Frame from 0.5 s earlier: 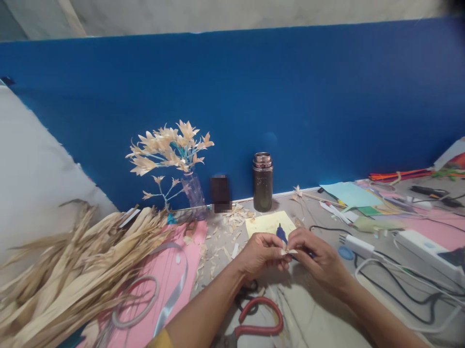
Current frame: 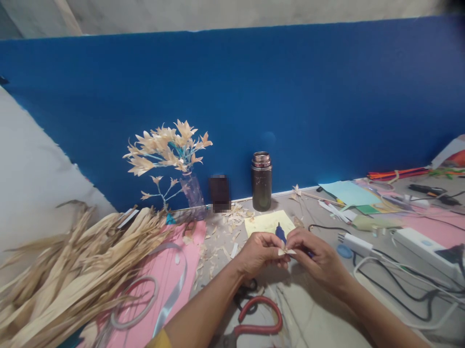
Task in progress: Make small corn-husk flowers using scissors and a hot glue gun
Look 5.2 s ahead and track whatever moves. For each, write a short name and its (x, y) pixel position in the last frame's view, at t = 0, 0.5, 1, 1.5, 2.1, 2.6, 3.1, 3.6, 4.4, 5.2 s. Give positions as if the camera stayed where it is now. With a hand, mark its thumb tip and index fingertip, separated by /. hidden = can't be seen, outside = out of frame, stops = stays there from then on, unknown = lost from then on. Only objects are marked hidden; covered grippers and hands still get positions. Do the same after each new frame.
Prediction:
small corn-husk flower: (286, 251) (285, 254) (284, 251) (283, 251) (244, 255) (209, 241) (203, 238) (205, 239) (225, 253) (230, 256)
small corn-husk petal: hidden hidden hidden hidden hidden hidden (230, 216) (229, 228) (236, 254) (236, 261)
left hand: (289, 253)/(283, 251) (288, 257)/(283, 255) (288, 254)/(284, 252) (287, 256)/(280, 252) (253, 254)/(243, 252) (215, 245)/(211, 249) (207, 242)/(207, 243) (210, 243)/(208, 246) (229, 260)/(227, 263) (234, 265)/(232, 266)
right hand: (291, 247)/(289, 255) (288, 249)/(285, 257) (290, 247)/(289, 248) (290, 247)/(289, 256) (288, 243)/(286, 247) (245, 219)/(248, 216) (229, 221)/(230, 215) (228, 228)/(231, 226) (238, 256)/(237, 251) (234, 256)/(242, 260)

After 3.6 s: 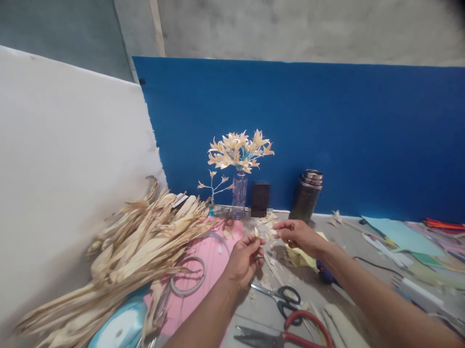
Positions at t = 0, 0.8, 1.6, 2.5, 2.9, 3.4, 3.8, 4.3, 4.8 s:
small corn-husk flower: (257, 235) (280, 253) (284, 258) (283, 258) (281, 254) (273, 251) (274, 249) (275, 250) (285, 244)
small corn-husk petal: (272, 232) (289, 257) (290, 264) hidden hidden hidden hidden hidden hidden
left hand: (264, 240)/(257, 243) (288, 260)/(280, 263) (291, 267)/(283, 268) (289, 262)/(277, 261) (286, 260)/(275, 262) (279, 254)/(268, 257) (277, 252)/(266, 257) (279, 253)/(270, 256) (291, 249)/(279, 251)
right hand: (274, 232)/(273, 230) (294, 260)/(287, 255) (290, 259)/(293, 265) (332, 264)/(332, 269) (322, 245)/(308, 230) (272, 217)/(265, 214) (275, 217)/(264, 213) (343, 277)/(336, 264) (339, 280)/(331, 274)

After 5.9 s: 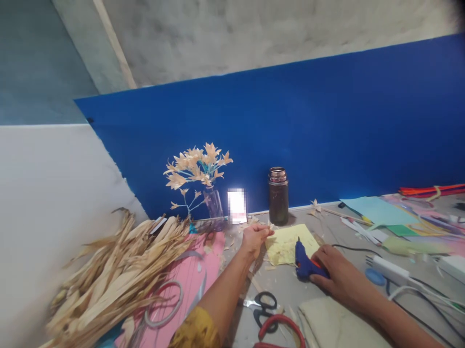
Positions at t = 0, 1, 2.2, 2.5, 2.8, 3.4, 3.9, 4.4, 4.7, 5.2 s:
small corn-husk flower: (270, 228) (275, 235) (280, 237) (279, 237) (280, 238) (280, 237) (294, 242) (299, 246) (299, 246) (301, 249)
blue hot glue gun: (306, 264) (318, 241) (316, 244) (316, 241) (315, 242) (310, 249) (307, 262) stops
small corn-husk petal: hidden hidden hidden hidden hidden hidden hidden (304, 247) (314, 233) (311, 243)
left hand: (275, 228)/(268, 230) (277, 235)/(273, 236) (283, 239)/(280, 240) (281, 239)/(280, 239) (283, 240)/(281, 240) (282, 239)/(279, 238) (294, 243)/(291, 242) (301, 249)/(299, 247) (299, 248)/(298, 246) (300, 252)/(297, 241)
right hand: (314, 273)/(314, 269) (329, 250)/(314, 255) (323, 256)/(318, 267) (327, 255)/(320, 265) (321, 254)/(318, 266) (312, 261)/(308, 255) (298, 244)/(298, 246) (297, 242)/(296, 243) (312, 233)/(310, 241) (316, 243)/(312, 247)

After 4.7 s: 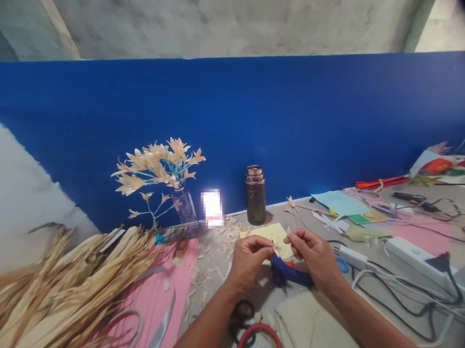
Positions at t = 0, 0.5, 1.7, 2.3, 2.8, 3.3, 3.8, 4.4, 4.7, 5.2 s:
small corn-husk flower: (275, 248) (278, 251) (280, 250) (283, 255) (281, 257) (277, 251) stops
small corn-husk petal: (289, 233) (287, 243) (284, 252) hidden hidden hidden hidden hidden hidden hidden
left hand: (275, 251)/(274, 248) (277, 255)/(274, 244) (275, 254)/(281, 242) (277, 254)/(281, 252) (273, 253)/(280, 256) (279, 253)/(276, 252) (278, 254)/(275, 254) stops
right hand: (287, 233)/(286, 241) (292, 244)/(288, 248) (287, 250)/(284, 257) (287, 254)/(284, 261) (286, 255)/(281, 260) (281, 254)/(282, 261) (282, 253)/(282, 263) (282, 257)/(282, 266) (281, 257)/(281, 265) (284, 253)/(281, 259)

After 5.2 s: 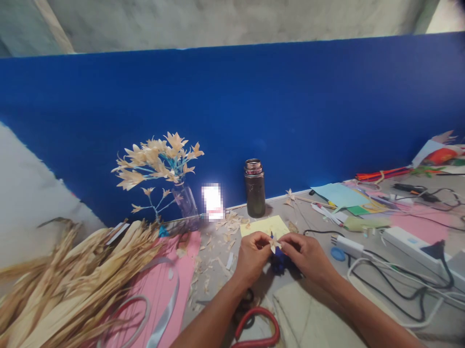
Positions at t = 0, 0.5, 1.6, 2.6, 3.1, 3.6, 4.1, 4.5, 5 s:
small corn-husk flower: (275, 245) (277, 246) (280, 245) (266, 237) (256, 244) (244, 252) (231, 261) (229, 265) (233, 258)
left hand: (272, 247)/(275, 246) (275, 248)/(276, 249) (278, 247)/(280, 247) (271, 241)/(268, 239) unknown
right hand: (282, 243)/(279, 249) (280, 241)/(281, 248) (280, 240)/(285, 249) (278, 241)/(282, 244) (254, 230)/(260, 230) (232, 249)/(243, 262) (232, 264)/(235, 266) (235, 266)/(236, 270) (241, 254)/(240, 258)

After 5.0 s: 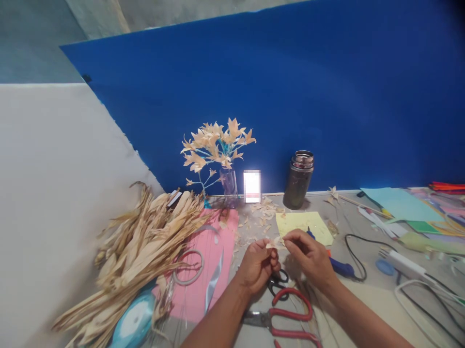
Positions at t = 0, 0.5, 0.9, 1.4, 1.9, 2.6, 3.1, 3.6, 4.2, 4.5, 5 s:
small corn-husk flower: (277, 244) (281, 256) (281, 261) (281, 259) (279, 252) (275, 246) (279, 252) stops
left hand: (277, 250)/(272, 247) (280, 253)/(277, 258) (283, 258)/(278, 262) (284, 255)/(280, 262) (281, 253)/(276, 255) (278, 251)/(272, 248) (279, 253)/(277, 251) (279, 252)/(276, 253) (280, 251)/(279, 253) (282, 253)/(279, 256) (280, 254)/(278, 257)
right hand: (286, 242)/(283, 245) (284, 250)/(281, 255) (283, 254)/(285, 263) (284, 253)/(287, 259) (284, 245)/(283, 249) (279, 248)/(279, 246) (282, 251)/(281, 251) (283, 253)/(281, 253) (281, 250)/(282, 253) (281, 250)/(280, 254) (284, 252)/(282, 254)

